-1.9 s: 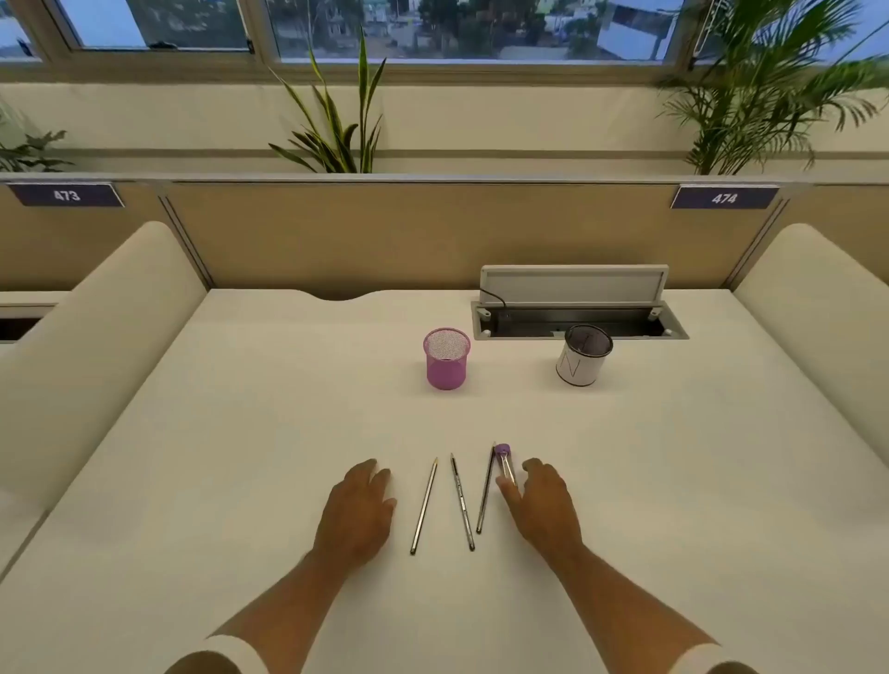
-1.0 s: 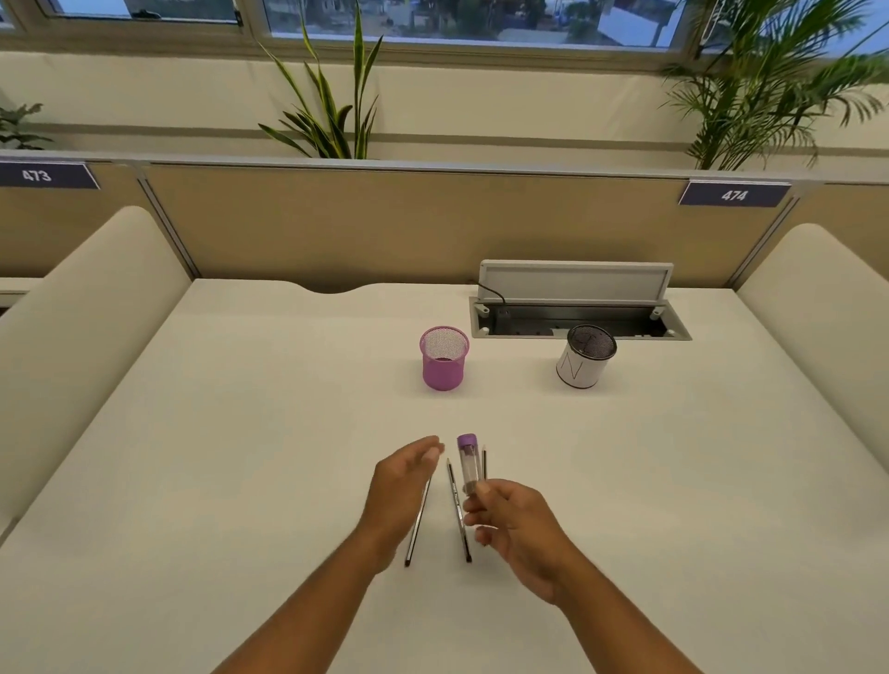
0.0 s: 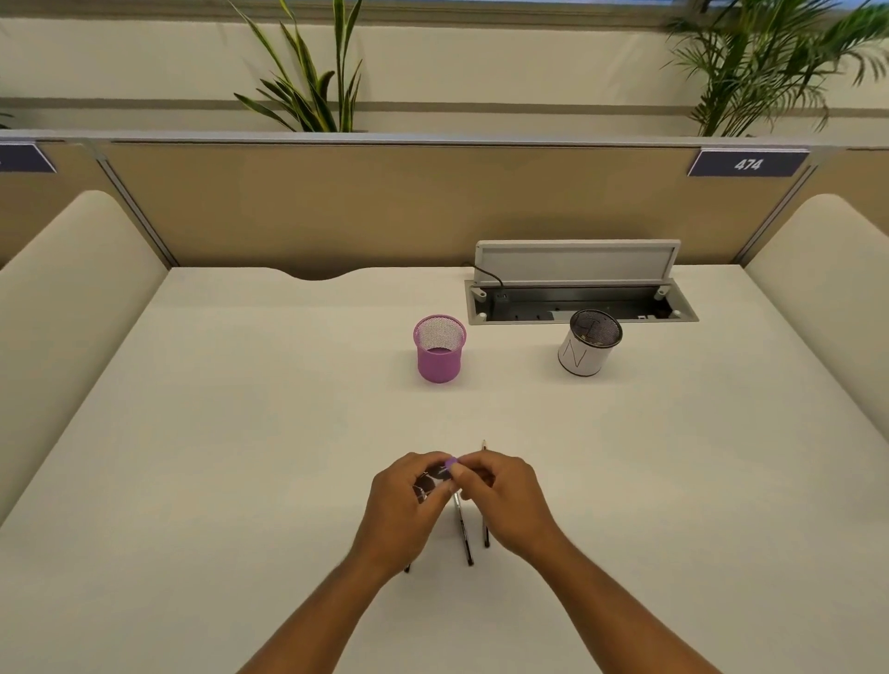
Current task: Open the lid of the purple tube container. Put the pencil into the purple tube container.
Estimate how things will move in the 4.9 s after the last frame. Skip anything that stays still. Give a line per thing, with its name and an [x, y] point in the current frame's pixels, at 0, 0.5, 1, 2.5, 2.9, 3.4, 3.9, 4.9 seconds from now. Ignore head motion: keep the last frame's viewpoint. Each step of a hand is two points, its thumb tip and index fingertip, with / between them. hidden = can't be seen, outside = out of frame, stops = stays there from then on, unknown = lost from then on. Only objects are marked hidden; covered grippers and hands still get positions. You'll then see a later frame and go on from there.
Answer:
clear tube sharpener with purple flip lid: [435, 478] [431, 477] [409, 479] [422, 477] [422, 460] [421, 451] stops
silver and black pencil: [486, 517] [486, 517] [496, 483] [503, 494] [499, 493] [481, 500] [488, 487] [481, 499]
left hand: [456, 478]/[457, 458] [447, 479]/[448, 458] [426, 482]/[423, 460] [434, 485]/[445, 463] [417, 448]/[407, 434] [415, 436]/[406, 422] [413, 437]/[411, 426] [409, 431]/[412, 420]
right hand: [457, 462]/[449, 464] [481, 457]/[484, 481] [497, 486]/[507, 497] [508, 495]/[489, 489] [494, 500]/[499, 495] [479, 494]/[480, 524] [488, 496]/[503, 515] [476, 486]/[476, 517]

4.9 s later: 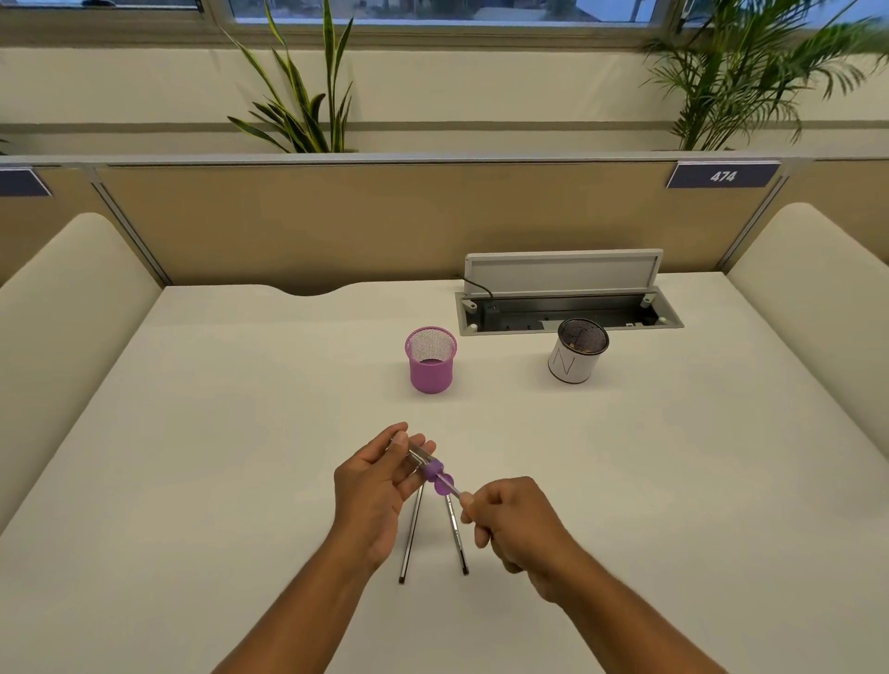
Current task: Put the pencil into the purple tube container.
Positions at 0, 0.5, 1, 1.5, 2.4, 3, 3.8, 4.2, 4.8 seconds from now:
clear tube sharpener with purple flip lid: [418, 457] [419, 454] [419, 451] [425, 450] [425, 447] [429, 449] [440, 447] [421, 440] [391, 447]
silver and black pencil: [468, 503] [471, 480] [469, 488] [470, 506] [474, 498] [472, 497] [500, 521] [514, 525] [567, 509]
left hand: [400, 441]/[404, 431] [409, 440]/[404, 433] [411, 434]/[405, 424] [414, 429]/[411, 419] [415, 429]/[411, 416] [410, 431]/[415, 419] [419, 429]/[430, 416] [399, 428]/[414, 413] [369, 440]/[372, 429]
right hand: [467, 494]/[468, 524] [471, 500]/[490, 510] [465, 497]/[484, 501] [472, 478]/[471, 514] [462, 501]/[485, 500] [460, 480]/[476, 503] [481, 478]/[469, 513] [481, 488]/[472, 516] [540, 490]/[534, 495]

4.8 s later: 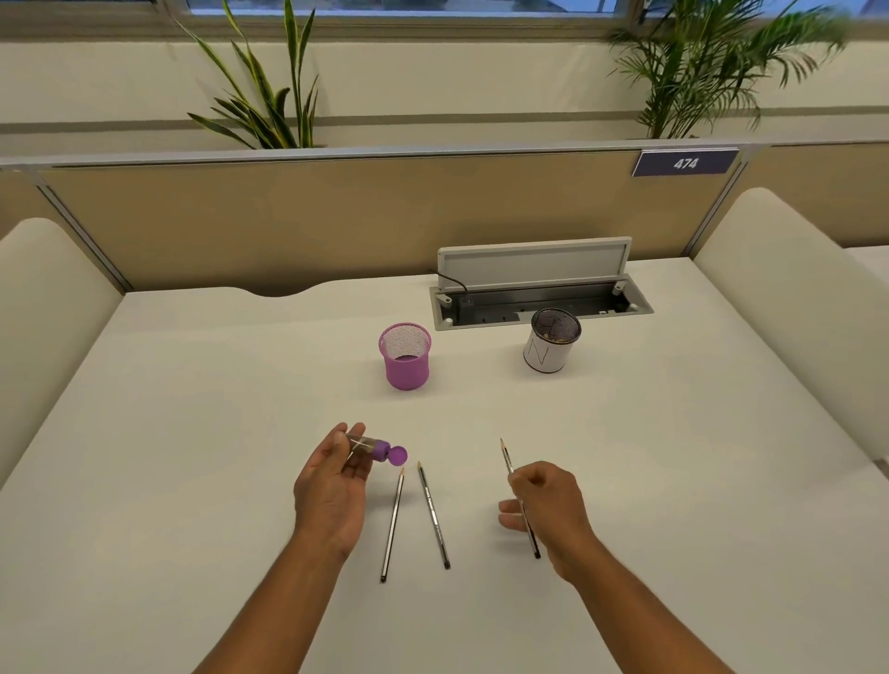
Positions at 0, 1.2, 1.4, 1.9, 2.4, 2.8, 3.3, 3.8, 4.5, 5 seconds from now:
clear tube sharpener with purple flip lid: [367, 446] [364, 454] [365, 454] [371, 455] [379, 448] [378, 451] [379, 450] [386, 453] [394, 456] [393, 457]
silver and black pencil: [521, 500] [495, 463] stops
silver and black pencil: [433, 516] [433, 516] [433, 511] [450, 480] [446, 492] [454, 483] [452, 481] [448, 481] [448, 497] [447, 506]
left hand: [343, 440]/[347, 429] [342, 449]/[344, 439] [343, 451]/[346, 442] [348, 450]/[351, 443] [357, 442]/[362, 436] [358, 444]/[364, 438] [359, 443]/[364, 437] [367, 444]/[374, 439] [380, 441]/[379, 431] [382, 439]/[381, 431]
right hand: [517, 480]/[511, 486] [440, 491]/[461, 489] [418, 521]/[445, 511] [454, 489]/[451, 485] [450, 493]/[441, 489] [456, 484]/[443, 479] [454, 481]/[444, 476] [446, 482]/[444, 476] [432, 487]/[458, 500] [444, 477]/[437, 516]

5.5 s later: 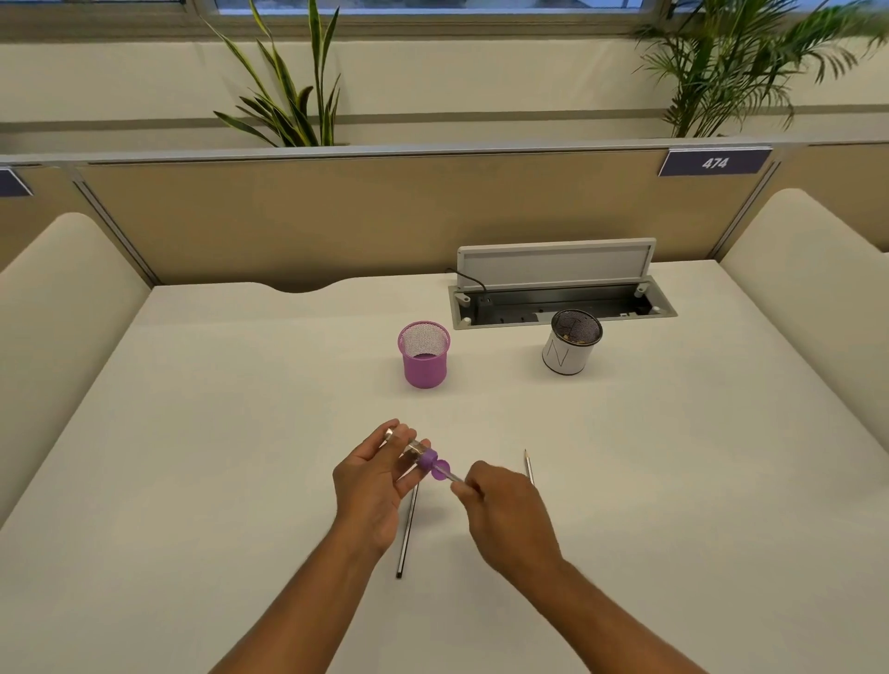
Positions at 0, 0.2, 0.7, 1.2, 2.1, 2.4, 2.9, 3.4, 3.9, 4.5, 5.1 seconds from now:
clear tube sharpener with purple flip lid: [413, 449] [415, 452] [415, 447] [422, 446] [429, 442] [434, 437] [394, 433] [384, 445] [381, 446] [366, 446] [351, 452]
silver and black pencil: [465, 485] [467, 501] [465, 486] [471, 475] [471, 479] [487, 500] [542, 498] [559, 499] [544, 475] stops
silver and black pencil: [410, 523] [410, 523] [410, 523] [410, 523] [410, 523] [410, 523] [410, 523] [410, 523] [410, 523] [410, 523] [423, 503]
left hand: [409, 436]/[403, 427] [406, 437]/[404, 427] [410, 433]/[404, 424] [418, 434]/[408, 424] [425, 429]/[415, 418] [418, 419]/[424, 406] [377, 424]/[382, 420] [367, 437]/[371, 432] [361, 437]/[365, 432] [345, 440]/[351, 434] [333, 445]/[340, 440]
right hand: [453, 490]/[472, 507] [459, 479]/[455, 512] [455, 476]/[468, 500] [460, 491]/[476, 496] [463, 471]/[477, 499] [472, 465]/[459, 496] [523, 472]/[516, 482] [555, 483]/[545, 492] [550, 469]/[552, 489] [394, 500]/[428, 504] [428, 506]/[434, 520]

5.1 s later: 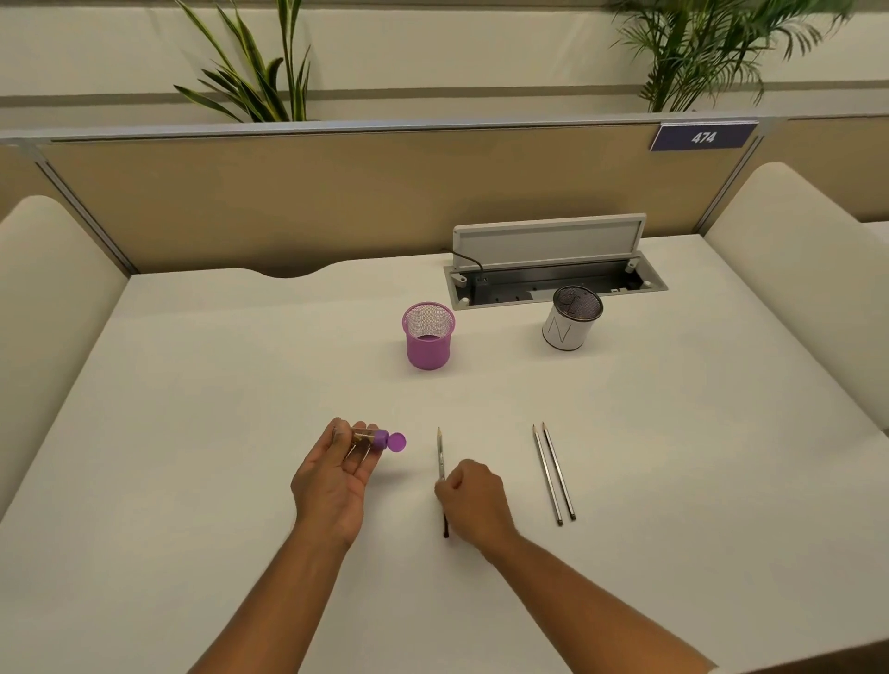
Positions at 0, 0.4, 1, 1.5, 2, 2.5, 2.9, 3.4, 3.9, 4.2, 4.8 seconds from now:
clear tube sharpener with purple flip lid: [367, 436] [400, 431] [436, 432] [452, 432] [454, 435] [453, 436] [452, 424] [459, 426] [458, 429] [461, 425] [464, 435]
silver and black pencil: [443, 482] [479, 467] [524, 476] [534, 457] [534, 472] [534, 479] [536, 453] [548, 466] [549, 471] [553, 447] [569, 483]
left hand: [348, 430]/[354, 425] [382, 424]/[386, 419] [421, 423]/[425, 420] [439, 420]/[438, 414] [437, 419]/[434, 410] [435, 418]/[435, 408] [437, 411]/[433, 404] [440, 409]/[439, 399] [439, 412]/[440, 399] [442, 413]/[438, 402] [441, 417]/[449, 404]
right hand: [447, 485]/[454, 498] [484, 475]/[489, 479] [521, 479]/[522, 483] [520, 465]/[537, 474] [498, 471]/[526, 476] [503, 454]/[503, 490] [504, 462]/[524, 473] [501, 467]/[525, 468] [497, 447]/[502, 479] [511, 463]/[527, 467] [516, 456]/[514, 489]

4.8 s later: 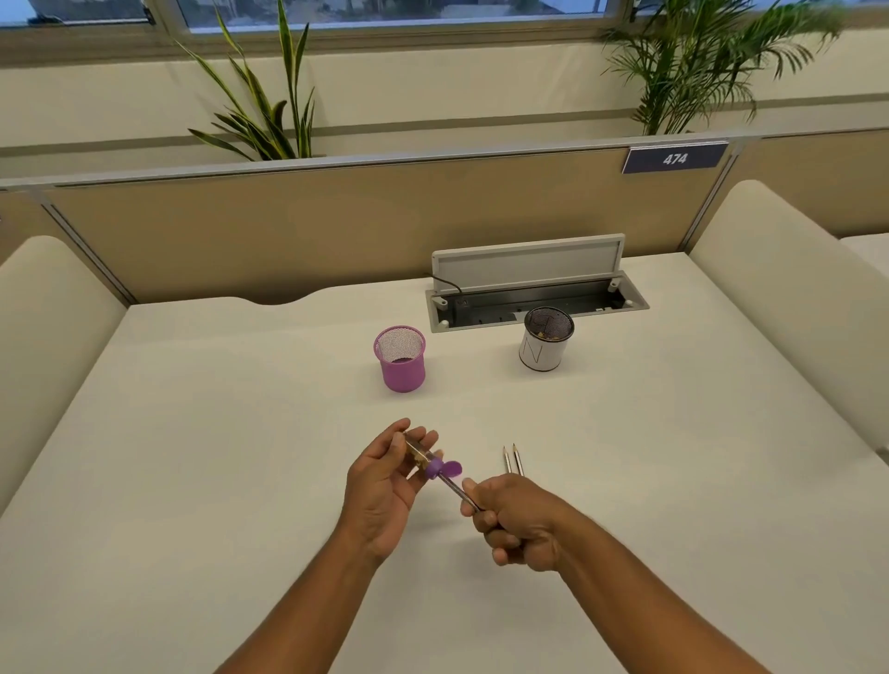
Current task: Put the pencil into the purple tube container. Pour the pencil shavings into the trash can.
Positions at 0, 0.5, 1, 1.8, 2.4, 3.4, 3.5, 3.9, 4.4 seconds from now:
clear tube sharpener with purple flip lid: [421, 457] [389, 451] [395, 450] [415, 439] [439, 415] [467, 391] [479, 383] [536, 331] [548, 298]
silver and black pencil: [474, 503] [530, 490] [546, 484] [542, 470] [538, 449] stops
left hand: [397, 439]/[408, 426] [369, 442]/[375, 435] [373, 447]/[385, 448] [391, 445]/[400, 441] [426, 428]/[430, 417] [463, 417]/[461, 394] [474, 409]/[471, 387] [512, 302]/[532, 308] [539, 274]/[567, 289]
right hand: [468, 478]/[464, 512] [521, 480]/[508, 490] [550, 479]/[544, 487] [461, 433]/[480, 419] [440, 408]/[455, 384] [461, 395]/[474, 365] [473, 392]/[471, 376] [547, 327]/[519, 332] [552, 297]/[533, 317]

